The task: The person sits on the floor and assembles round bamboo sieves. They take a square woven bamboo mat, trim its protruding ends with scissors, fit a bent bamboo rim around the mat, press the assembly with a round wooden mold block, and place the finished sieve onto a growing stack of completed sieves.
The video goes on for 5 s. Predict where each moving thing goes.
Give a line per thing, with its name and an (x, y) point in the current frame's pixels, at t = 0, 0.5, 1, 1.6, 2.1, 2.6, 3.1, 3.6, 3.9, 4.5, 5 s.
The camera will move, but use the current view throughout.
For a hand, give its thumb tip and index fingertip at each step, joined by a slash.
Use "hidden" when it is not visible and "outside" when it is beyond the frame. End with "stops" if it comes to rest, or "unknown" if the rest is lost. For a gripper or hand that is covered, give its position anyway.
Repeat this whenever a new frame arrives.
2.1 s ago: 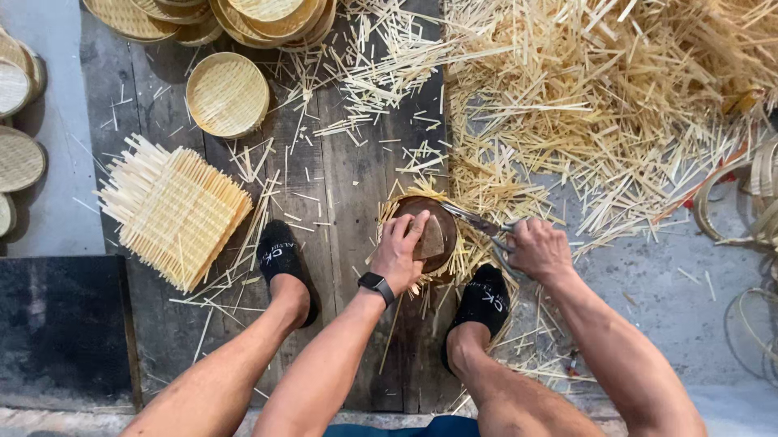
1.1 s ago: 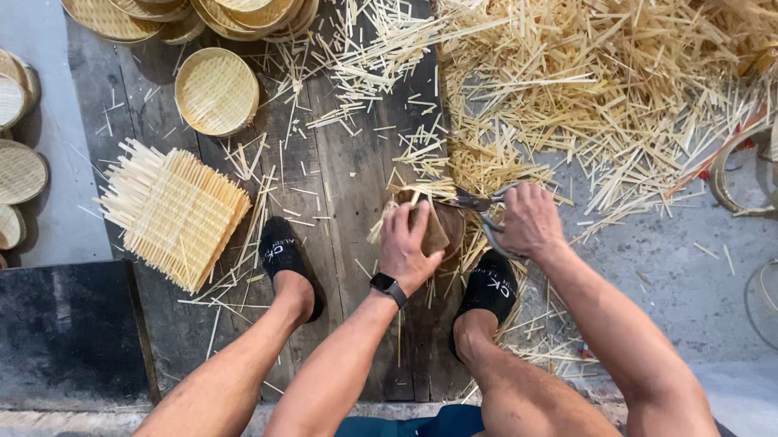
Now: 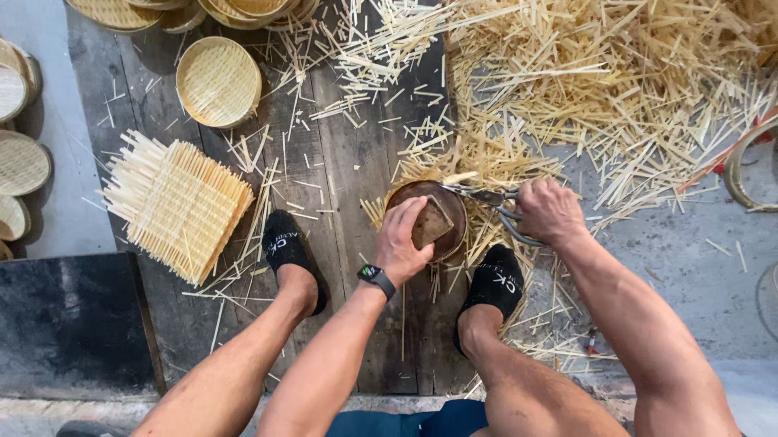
large metal scissors: (495, 200) (492, 202) (491, 202) (487, 203) (494, 204) (571, 257) (564, 155) (554, 169) stops
round wooden mold block: (428, 222) (424, 219) (426, 222) (424, 221) (425, 222) (427, 222) (422, 224) (436, 233) (432, 228) (434, 212) (443, 229)
left hand: (431, 244)/(423, 198) (448, 244)/(434, 202) (444, 244)/(427, 193) (444, 247)/(429, 193) (432, 252)/(448, 207) (437, 233)/(405, 202) (398, 182)/(391, 192) (436, 187)/(426, 184) (397, 201)/(392, 200) (404, 231)/(409, 228) (407, 232)/(407, 222)
right hand: (513, 206)/(529, 195) (507, 217)/(523, 193) (496, 216)/(519, 192) (499, 214)/(522, 203) (513, 210)/(529, 208) (550, 268)/(570, 266) (546, 183)/(570, 179) (468, 216)/(473, 215) (469, 233)/(469, 233) (470, 235)/(464, 239) (466, 229)/(477, 209)

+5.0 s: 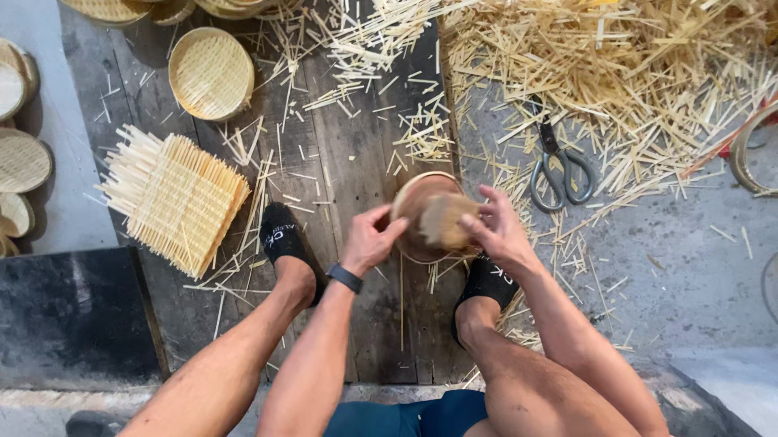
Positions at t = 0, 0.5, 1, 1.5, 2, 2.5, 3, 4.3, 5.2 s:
round wooden mold block: (442, 218) (498, 215) (502, 222) (545, 231) (550, 241) (444, 194) (422, 188) hidden hidden
round bamboo sieve: (428, 215) (395, 204) (378, 172) (196, 57) (207, 60) (202, 64) stops
square woven bamboo mat: (176, 200) (176, 200) (176, 200) (176, 200) (176, 200) (176, 200) (175, 177) (397, 196) (401, 206)
left hand: (405, 222)/(406, 212) (354, 190)/(364, 194) (418, 199)/(414, 183) (240, 104)/(243, 94) (246, 99)/(243, 87) (405, 177)/(405, 169) (235, 205)/(215, 191) (402, 254)/(411, 228) (359, 221)/(351, 206)
right hand: (464, 218)/(477, 198) (520, 212)/(497, 205) (519, 219)/(503, 208) (559, 232)/(538, 214) (566, 241)/(552, 221) (468, 179)/(444, 181) (477, 214)/(469, 218) (457, 191)/(456, 184) (450, 205)/(457, 191)

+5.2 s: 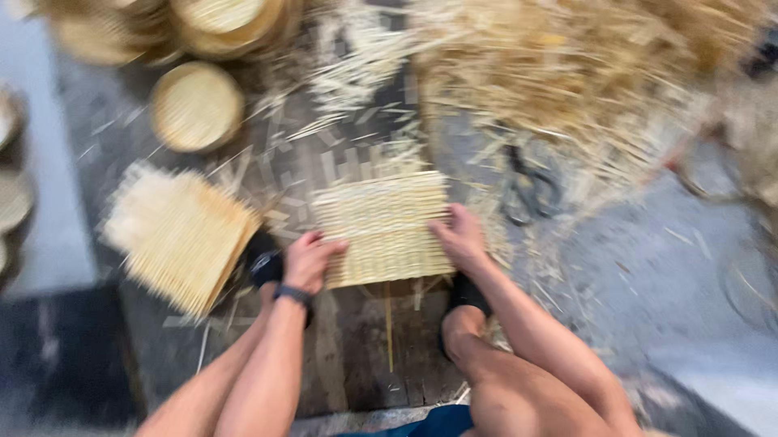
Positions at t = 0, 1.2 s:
square woven bamboo mat: (382, 227) (360, 247)
right hand: (428, 223)/(434, 211) outside

